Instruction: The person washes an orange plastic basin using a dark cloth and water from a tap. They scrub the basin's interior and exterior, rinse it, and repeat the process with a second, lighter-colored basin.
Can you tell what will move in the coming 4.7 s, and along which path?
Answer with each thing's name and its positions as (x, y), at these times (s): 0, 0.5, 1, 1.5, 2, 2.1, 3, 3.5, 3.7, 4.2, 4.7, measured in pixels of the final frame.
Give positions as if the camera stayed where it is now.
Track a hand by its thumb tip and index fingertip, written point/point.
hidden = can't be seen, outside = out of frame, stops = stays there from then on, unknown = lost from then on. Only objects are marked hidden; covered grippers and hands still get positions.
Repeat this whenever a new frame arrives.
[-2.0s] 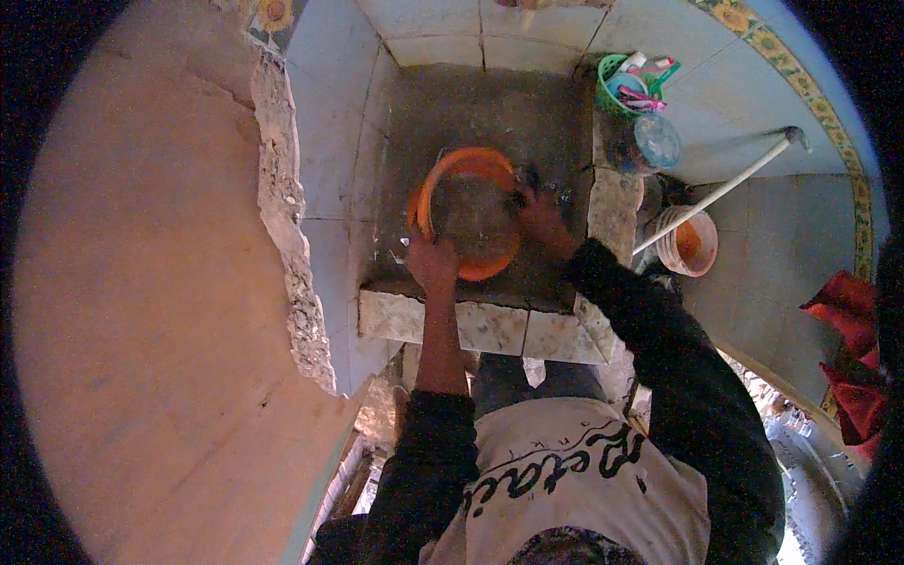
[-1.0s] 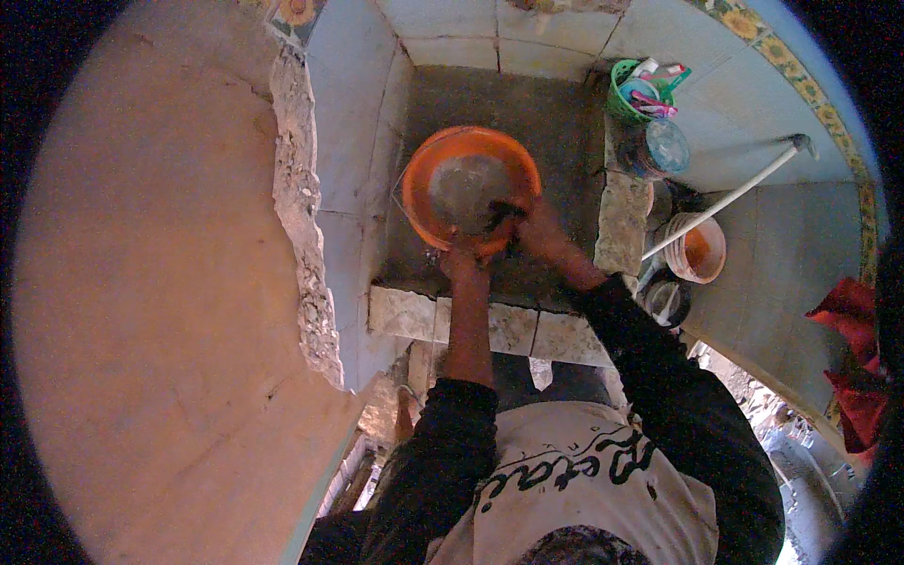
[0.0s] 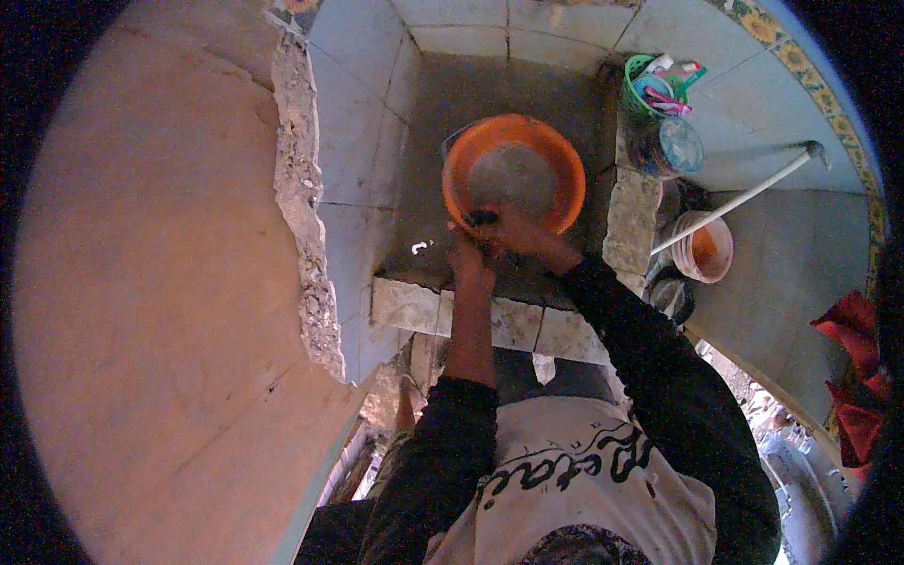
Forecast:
orange plastic bucket: (514, 181) (525, 179) (508, 182) (512, 183) (517, 205) (508, 212) (509, 218) (498, 232) (502, 237) (506, 234) (512, 197)
dark cloth: (483, 219) (525, 235) (546, 211) (551, 212) (555, 219) (547, 224) (549, 225) (544, 239) (543, 243) (535, 231) (554, 205)
left hand: (447, 224)/(472, 220) (485, 204)/(473, 206) (494, 214)/(472, 207) (494, 211)/(491, 187) (471, 191)/(465, 164) (460, 192)/(457, 167) (474, 161)/(462, 148) (456, 196)/(460, 188) (456, 199)/(453, 196) (450, 205)/(447, 203) (523, 220)/(517, 203)
right hand: (472, 230)/(468, 219) (518, 244)/(520, 225) (550, 183)/(568, 175) (554, 180)/(565, 167) (552, 187)/(556, 172) (551, 192)/(548, 180) (553, 201)/(557, 185) (547, 209)/(547, 202) (540, 210)/(543, 205) (519, 187)/(540, 186) (549, 182)/(563, 178)

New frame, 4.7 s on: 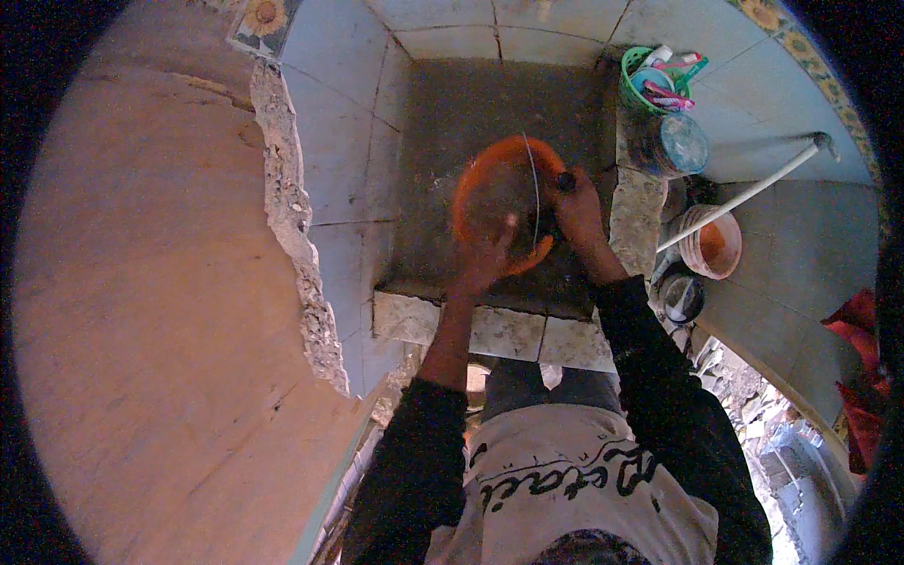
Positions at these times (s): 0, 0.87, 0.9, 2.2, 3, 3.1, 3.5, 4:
orange plastic bucket: (508, 202) (484, 187) (480, 185) (487, 214) (459, 187) (458, 186) (460, 176) (480, 199)
dark cloth: (552, 208) (541, 209) (533, 211) hidden (507, 190) (498, 207) (501, 158) (533, 183)
left hand: (520, 226)/(513, 208) (491, 203)/(485, 202) (492, 202)/(486, 201) (461, 199)/(476, 202) (401, 213)/(422, 193) (404, 214)/(422, 196) (428, 213)/(442, 196) (424, 232)/(440, 210)
right hand: (546, 184)/(561, 178) (542, 196)/(546, 193) (535, 193)/(538, 189) (473, 224)/(472, 201) (500, 195)/(502, 200) (484, 210)/(496, 208) (495, 173)/(516, 151) (530, 184)/(534, 178)

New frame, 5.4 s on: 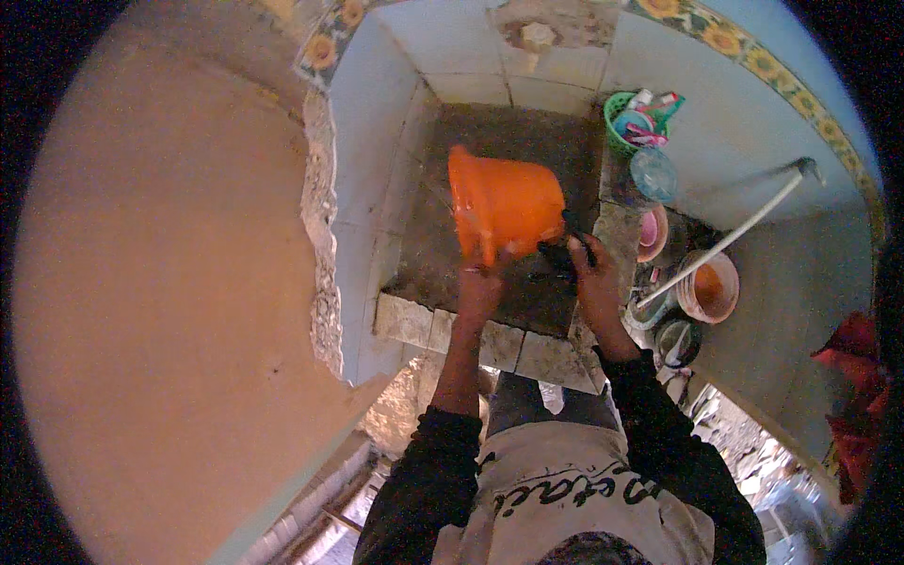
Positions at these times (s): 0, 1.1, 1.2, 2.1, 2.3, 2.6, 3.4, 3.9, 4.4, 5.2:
orange plastic bucket: (503, 205) (493, 235) (497, 234) (498, 238) (501, 238) (484, 239) (494, 236) (494, 235) (486, 232) (467, 227)
dark cloth: (564, 249) (556, 296) (567, 303) (474, 228) (473, 233) (449, 256) (466, 256) (461, 260) (466, 214) (500, 217)
left hand: (509, 258)/(501, 240) (489, 291)/(474, 273) (480, 283)/(464, 263) (472, 276)/(456, 252) (472, 281)/(456, 258) (461, 283)/(455, 264) (464, 269)/(460, 252) (458, 271)/(457, 258) (456, 269)/(453, 256) (443, 259)/(431, 232)
right hand: (569, 241)/(573, 238) (549, 287)/(558, 278) (561, 288)/(571, 278) (471, 214)/(457, 213) (465, 227)/(453, 232) (453, 250)/(445, 255) (474, 242)/(463, 235) (471, 250)/(461, 244) (468, 231)/(460, 209) (501, 233)/(495, 215)

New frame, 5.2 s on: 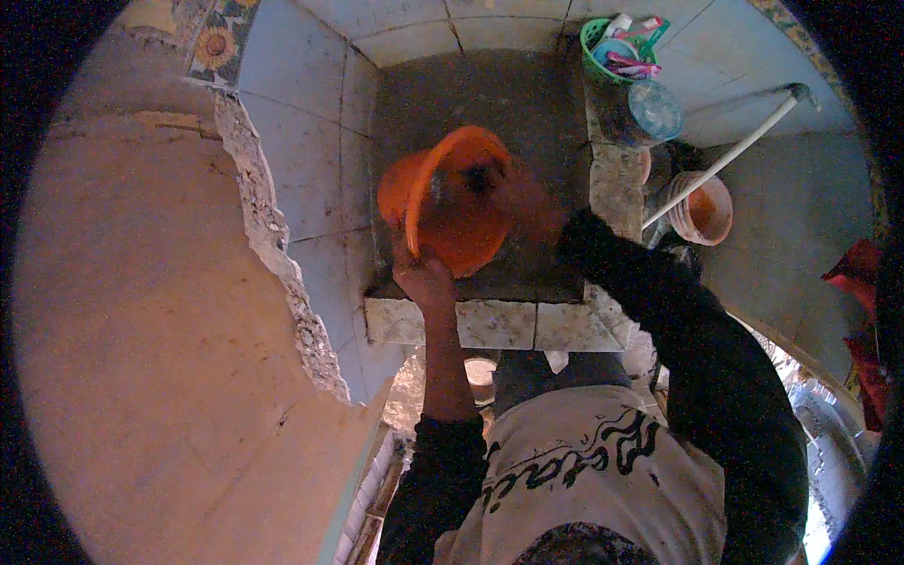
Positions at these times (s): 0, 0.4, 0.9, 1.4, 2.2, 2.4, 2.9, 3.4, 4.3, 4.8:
orange plastic bucket: (448, 201) (461, 174) (482, 164) (455, 165) (522, 246) (517, 302) (513, 348) (482, 337) (546, 355) (688, 257)
dark cloth: (480, 179) (487, 204) (507, 191) (521, 168) (630, 265) (587, 374) (511, 481) (538, 505) (671, 359) (700, 346)
left hand: (428, 243)/(407, 216) (448, 223)/(428, 200) (443, 201)/(441, 209) (444, 218)/(440, 213) (552, 384)/(548, 364) (552, 416)/(549, 399) (543, 427)/(539, 410) (526, 433)/(525, 424) (561, 461)/(553, 453) (695, 334)/(687, 321)
right hand: (486, 197)/(474, 177) (491, 210)/(478, 193) (507, 197)/(503, 183) (532, 190)/(531, 161) (659, 273)/(634, 223) (612, 375)/(587, 344) (521, 481)/(501, 474) (549, 509)/(530, 500) (671, 360)/(665, 355) (697, 344)/(694, 337)

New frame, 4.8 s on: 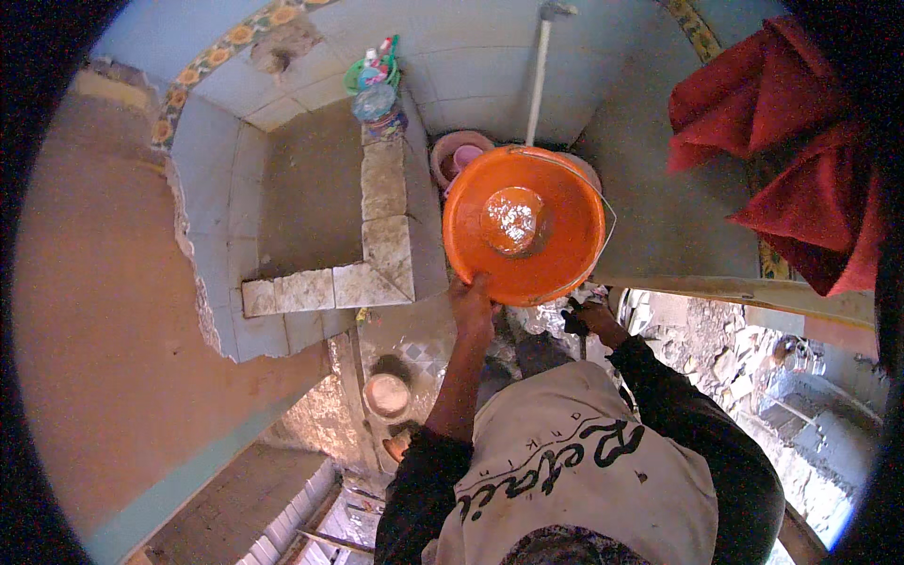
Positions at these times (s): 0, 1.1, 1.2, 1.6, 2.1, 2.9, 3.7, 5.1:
orange plastic bucket: (523, 225) (572, 191) stops
dark cloth: (575, 318) (586, 301) (559, 294) (416, 300) (360, 266) hidden hidden hidden
left hand: (486, 270)/(479, 262) (468, 299)/(469, 296) (441, 334)/(444, 332) (429, 402)/(433, 398) (420, 400)/(425, 398) (416, 410)/(419, 415) (402, 420)/(403, 421) (420, 444)/(410, 446)
right hand: (568, 315)/(568, 312) (584, 294)/(576, 293) (565, 290)/(557, 293) (421, 296)/(423, 280) (358, 274)/(353, 257) (366, 233)/(370, 208) (370, 230)/(373, 204) (372, 227)/(374, 202)

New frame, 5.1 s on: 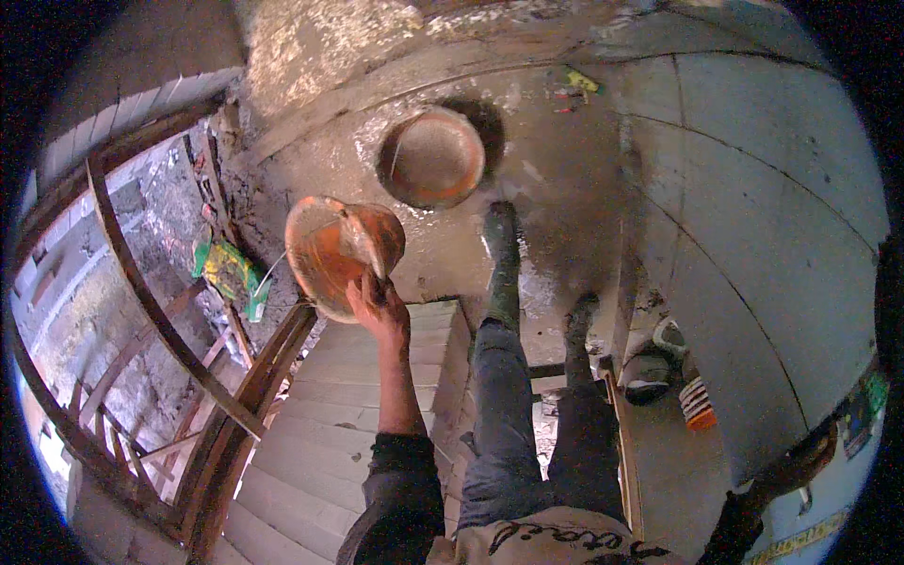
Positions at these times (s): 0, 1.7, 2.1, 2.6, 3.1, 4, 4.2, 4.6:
dark cloth: hidden (829, 399) (813, 372) (694, 355) (642, 358) (631, 343) (650, 362) (621, 337)
pale cement-stained orange bucket: (431, 158) (435, 177) (493, 255) (568, 322) (625, 306) (649, 247) (670, 253) (693, 269)
dirty orange bucket: (343, 254) (579, 162) stops
left hand: (384, 285)/(370, 270) (412, 182)/(428, 197) (488, 300)/(492, 300) (617, 422)/(604, 397) (670, 406)/(659, 392) (634, 291)/(622, 272) (628, 277)/(617, 270) (567, 258)/(577, 259)
right hand: (820, 438)/(831, 424) (813, 423)/(821, 410) (802, 380)/(810, 374) (711, 347)/(720, 321) (654, 338)/(648, 324) (665, 309)/(681, 285) (683, 320)/(705, 281) (631, 314)/(655, 290)

